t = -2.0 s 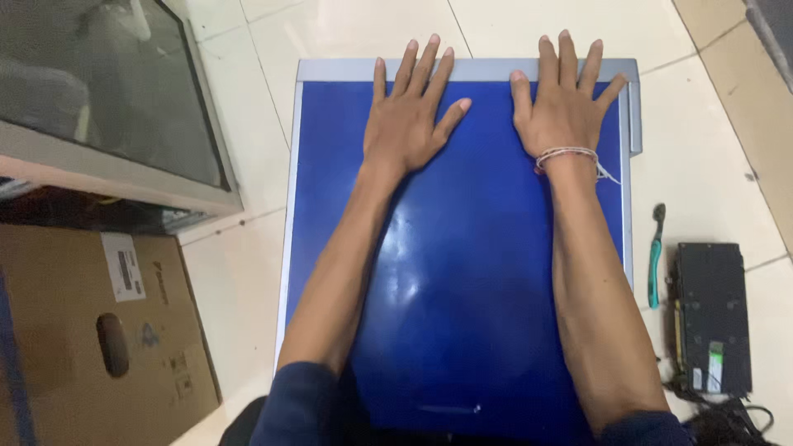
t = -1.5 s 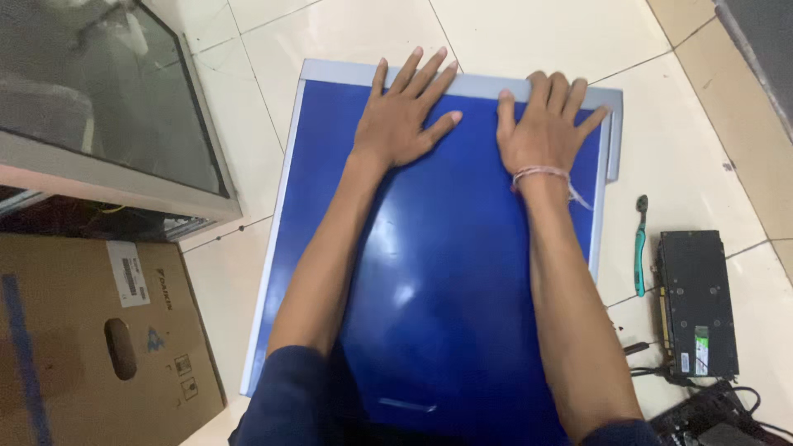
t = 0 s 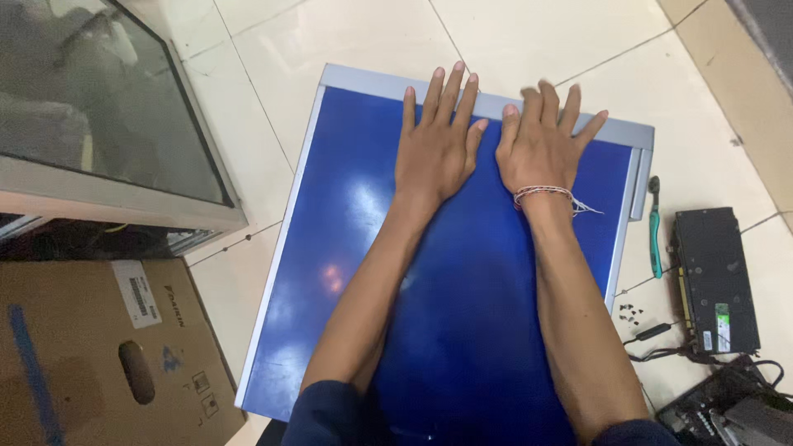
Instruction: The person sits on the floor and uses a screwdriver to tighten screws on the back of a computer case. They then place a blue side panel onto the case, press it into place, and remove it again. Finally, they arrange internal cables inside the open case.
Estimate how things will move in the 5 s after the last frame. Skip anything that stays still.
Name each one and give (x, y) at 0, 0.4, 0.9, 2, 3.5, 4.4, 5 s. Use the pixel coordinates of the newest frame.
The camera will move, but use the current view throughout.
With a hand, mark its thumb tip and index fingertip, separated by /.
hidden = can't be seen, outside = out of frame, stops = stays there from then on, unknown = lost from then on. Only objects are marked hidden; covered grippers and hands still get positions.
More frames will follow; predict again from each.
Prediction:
blue side panel: (440, 275) (441, 285) (444, 271) (466, 293) (486, 375) outside outside
left hand: (484, 123)/(475, 76) (482, 130)/(472, 84) (480, 106)/(471, 60) (378, 327)/(342, 291) (292, 406)/(297, 415) outside outside
right hand: (515, 109)/(524, 93) (508, 119)/(534, 82) (510, 95)/(522, 72) (487, 394)/(515, 337) (666, 402)/(659, 392) outside outside

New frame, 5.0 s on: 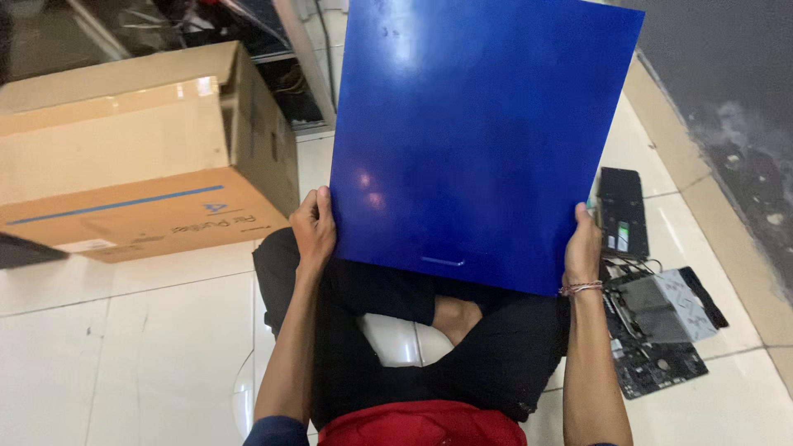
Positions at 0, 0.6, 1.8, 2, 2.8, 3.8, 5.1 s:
blue side panel: (471, 139) (319, 189) (158, 443) (172, 441) outside (239, 383) (239, 383)
left hand: (318, 187)/(327, 214) (180, 294)/(167, 341) outside outside outside outside (454, 181)/(455, 172)
right hand: (581, 197)/(574, 199) (449, 193)/(452, 184) (210, 340)/(224, 338) (221, 346)/(235, 342) (200, 364)/(191, 350) (201, 350)/(192, 345) (503, 170)/(505, 171)

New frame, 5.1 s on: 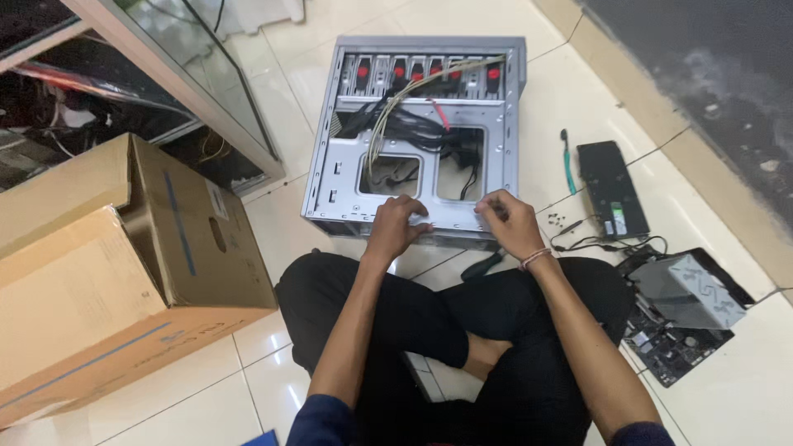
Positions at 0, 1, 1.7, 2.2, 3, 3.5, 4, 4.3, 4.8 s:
beige cable bundle: (394, 102) (395, 92) (411, 99) (390, 95) (404, 104) (394, 104) (402, 99) (433, 95) (435, 121)
left hand: (428, 228)/(427, 216) (392, 155)/(368, 129) (407, 169)/(398, 150) (384, 133)/(387, 121) (411, 159)/(413, 120) (392, 157)/(406, 115) (387, 161)/(392, 109) (418, 155)/(429, 137) (439, 169)/(457, 160)
right hand: (480, 206)/(481, 205) (460, 200)/(466, 200) (460, 200)/(467, 199) (459, 201)/(467, 199) (410, 195)/(414, 182) (400, 180)/(415, 142) (393, 162)/(387, 165) (429, 142)/(420, 149) (474, 191)/(476, 192)

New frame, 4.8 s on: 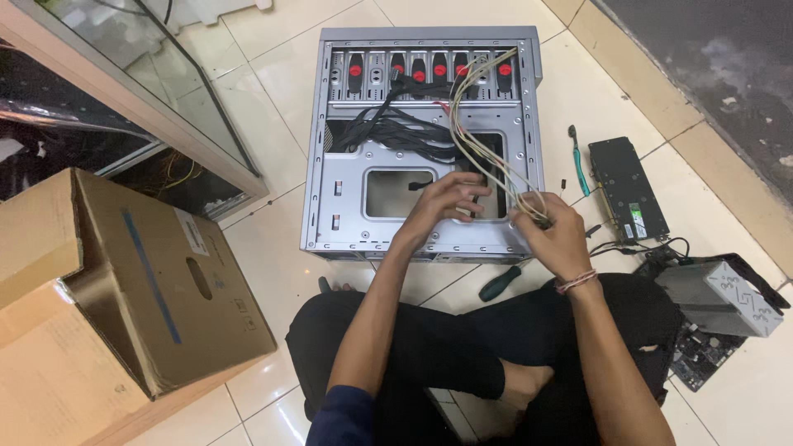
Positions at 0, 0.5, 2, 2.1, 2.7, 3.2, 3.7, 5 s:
beige cable bundle: (463, 134) (451, 132) (414, 113) (422, 112) (435, 112) (436, 114) (462, 105) (462, 105)
left hand: (470, 190)/(483, 175) (475, 201)/(470, 169) (427, 184)/(392, 167) (431, 184)/(401, 169) (432, 197)/(423, 182) (432, 195)/(420, 169) (524, 223)/(505, 197) (487, 236)/(448, 198)
right hand: (511, 213)/(511, 214) (480, 233)/(482, 220) (461, 219)/(453, 204) (462, 219)/(453, 204) (460, 226)/(455, 213) (461, 228)/(456, 216) (527, 213)/(524, 211) (544, 220)/(518, 223)

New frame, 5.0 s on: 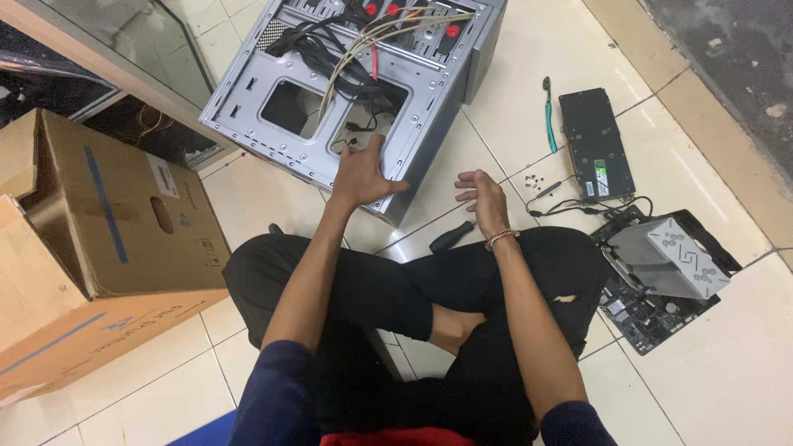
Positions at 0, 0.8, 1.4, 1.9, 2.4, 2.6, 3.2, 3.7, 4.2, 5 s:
grey computer case: (359, 87) (356, 91) (379, 71) (391, 68) (353, 62) (357, 63) (359, 72) (312, 80) (306, 79) (343, 95)
left hand: (413, 186)/(384, 149) (420, 182)/(385, 148) (470, 135)/(423, 104) (379, 82)/(377, 71) (226, 76)/(219, 31) (283, 168)/(254, 94) (380, 195)/(353, 153) (264, 98)/(253, 59) (160, 63)/(161, 36) (230, 150)/(223, 148)
right hand: (479, 174)/(458, 177) (454, 190)/(453, 187) (481, 160)/(479, 177) (476, 170)/(467, 150) (346, 208)/(355, 176) (319, 214)/(330, 177) (390, 203)/(384, 189) (407, 209)/(428, 202) (381, 193)/(409, 185) (449, 143)/(461, 120)

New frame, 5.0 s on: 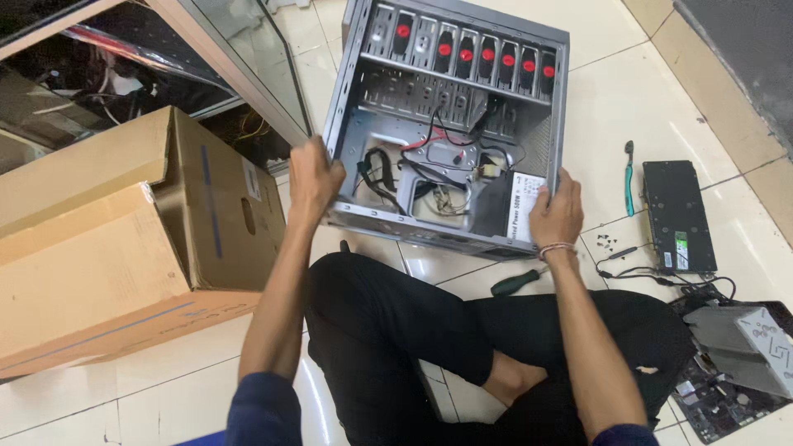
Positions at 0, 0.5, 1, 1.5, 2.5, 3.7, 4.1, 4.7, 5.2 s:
black cable bundle: (379, 176) (379, 176) (357, 142) (350, 139) (332, 132) (342, 106) (360, 116) (365, 129) (353, 116)
left hand: (337, 165)/(330, 162) (343, 186)/(340, 169) (345, 181)/(339, 167) (345, 179)/(338, 160) (328, 140)/(319, 123) (382, 162)/(381, 148) (394, 211)/(395, 212) (403, 178)/(386, 169) (382, 176)/(373, 167)
right hand: (545, 190)/(560, 170) (548, 182)/(562, 160) (410, 173)/(406, 168) (382, 156)/(391, 163) (375, 198)/(384, 154) (401, 158)/(398, 161) (405, 153)/(408, 159) (437, 221)/(427, 195) (442, 156)/(447, 160)

